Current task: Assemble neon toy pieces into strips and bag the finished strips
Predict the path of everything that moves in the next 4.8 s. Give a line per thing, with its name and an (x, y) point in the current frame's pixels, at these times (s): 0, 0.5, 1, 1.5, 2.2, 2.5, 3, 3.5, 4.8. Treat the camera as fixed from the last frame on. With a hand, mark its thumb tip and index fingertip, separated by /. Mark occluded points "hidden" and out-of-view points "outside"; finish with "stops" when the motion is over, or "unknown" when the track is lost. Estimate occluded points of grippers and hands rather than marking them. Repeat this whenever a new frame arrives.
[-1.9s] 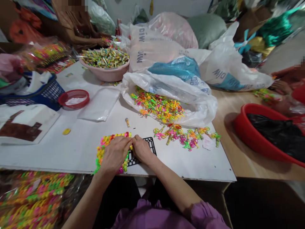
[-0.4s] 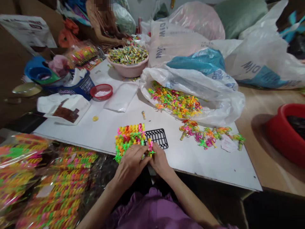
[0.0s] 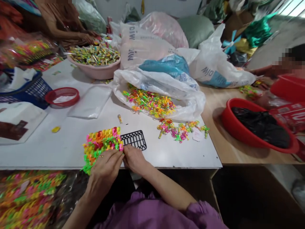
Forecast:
pink toy piece: hidden hidden (159, 129) (137, 135) (127, 136) (123, 134) hidden hidden hidden
orange and red toy piece: hidden hidden (147, 127) (147, 127) (147, 127) (147, 127) (145, 125) (138, 148) hidden
yellow and lime toy piece: hidden hidden hidden hidden hidden hidden hidden (150, 126) (138, 130)
left hand: (121, 159)/(124, 154) (122, 159)/(125, 154) (122, 159)/(126, 153) (115, 151)/(118, 144) (128, 137)/(127, 133) (124, 138)/(125, 137) (124, 136)/(126, 133) (126, 137)/(128, 136) (124, 140)/(126, 139)
right hand: (123, 155)/(122, 153) (159, 141)/(157, 142) (160, 132)/(161, 133) (129, 142)/(128, 142) (127, 141)/(124, 138) (127, 142)/(124, 140) (150, 126)/(151, 124) (131, 156)/(130, 155) (143, 134)/(143, 131)

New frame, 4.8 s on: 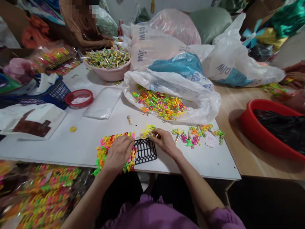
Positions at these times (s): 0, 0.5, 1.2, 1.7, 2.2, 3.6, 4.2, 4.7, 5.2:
black grid rack with rows of neon toys: (125, 153) (127, 152) (124, 151) (123, 153) (123, 151) (124, 151) (121, 138) (120, 145) (124, 145)
yellow and lime toy piece: (148, 132) (144, 138) (145, 138) (135, 138) hidden hidden hidden hidden hidden
orange toy piece: hidden hidden hidden hidden hidden (154, 130) (146, 137) (138, 144) (137, 146)
left hand: (134, 142)/(136, 141) (141, 142)/(138, 127) (135, 141)/(137, 139) (132, 142)/(135, 142) (136, 141)/(135, 138) (134, 140)/(136, 139) (128, 131)/(132, 133) (135, 149)/(137, 141) (140, 156)/(140, 148)
right hand: (153, 136)/(152, 133) (143, 148)/(148, 149) (141, 143)/(139, 139) (140, 147)/(136, 143) (150, 109)/(146, 105) (143, 142)/(142, 142) unknown

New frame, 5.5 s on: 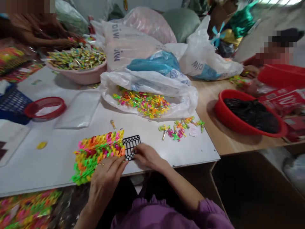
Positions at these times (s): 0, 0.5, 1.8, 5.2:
black grid rack with rows of neon toys: (106, 155) (109, 153) (108, 150) (108, 139)
yellow and green toy piece: (164, 130) (156, 134) (129, 129) hidden
left hand: (124, 163)/(127, 158) (122, 163)/(125, 157) (123, 137)/(125, 135) unknown
right hand: (138, 151)/(136, 148) (161, 136)/(161, 133) (127, 137)/(125, 138) (153, 125)/(149, 120)

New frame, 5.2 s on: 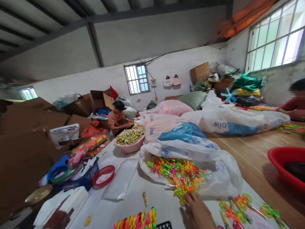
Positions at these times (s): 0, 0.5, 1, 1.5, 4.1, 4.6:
black grid rack with rows of neon toys: (142, 223) (142, 223) outside outside hidden outside
yellow toy piece: (182, 193) (182, 204) (186, 220) (180, 220) hidden hidden
yellow toy piece: hidden hidden (175, 195) (175, 195) hidden outside
right hand: (191, 207)/(184, 196) (191, 211)/(186, 205) outside outside/(182, 228) unknown

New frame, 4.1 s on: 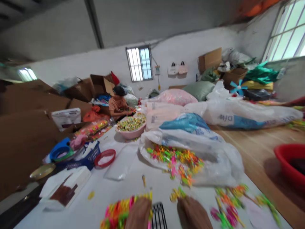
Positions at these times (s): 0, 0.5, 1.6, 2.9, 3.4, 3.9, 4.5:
black grid rack with rows of neon toys: hidden (132, 222) (133, 221) outside (131, 225) (134, 224) (129, 225)
yellow toy piece: hidden (166, 207) (172, 223) hidden hidden hidden hidden
orange and lime toy piece: hidden hidden hidden hidden (183, 186) (180, 191) (159, 204)

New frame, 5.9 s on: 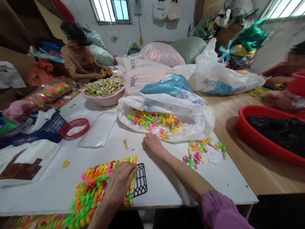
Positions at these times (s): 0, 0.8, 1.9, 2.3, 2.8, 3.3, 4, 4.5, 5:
small yellow plastic ring: (65, 164) (65, 164) (65, 164) (65, 164) (66, 167) (68, 174) (144, 183) (146, 189) (144, 197)
green and pink toy piece: (152, 127) (145, 169) (143, 189) outside outside (30, 204) (132, 202) (139, 209) (135, 217)
left hand: (136, 166)/(137, 168) (125, 183)/(129, 176) (144, 180)/(145, 183) outside outside (27, 208)/(53, 188) (141, 204)/(141, 186) (146, 205)/(144, 190) (142, 210)/(140, 202)
right hand: (148, 141)/(146, 141) (141, 179)/(140, 177) (184, 163)/(179, 162) (124, 145)/(123, 145) (56, 167)/(57, 167) (34, 202)/(24, 188) (147, 198)/(139, 185) (152, 202)/(143, 193) (147, 216)/(140, 205)

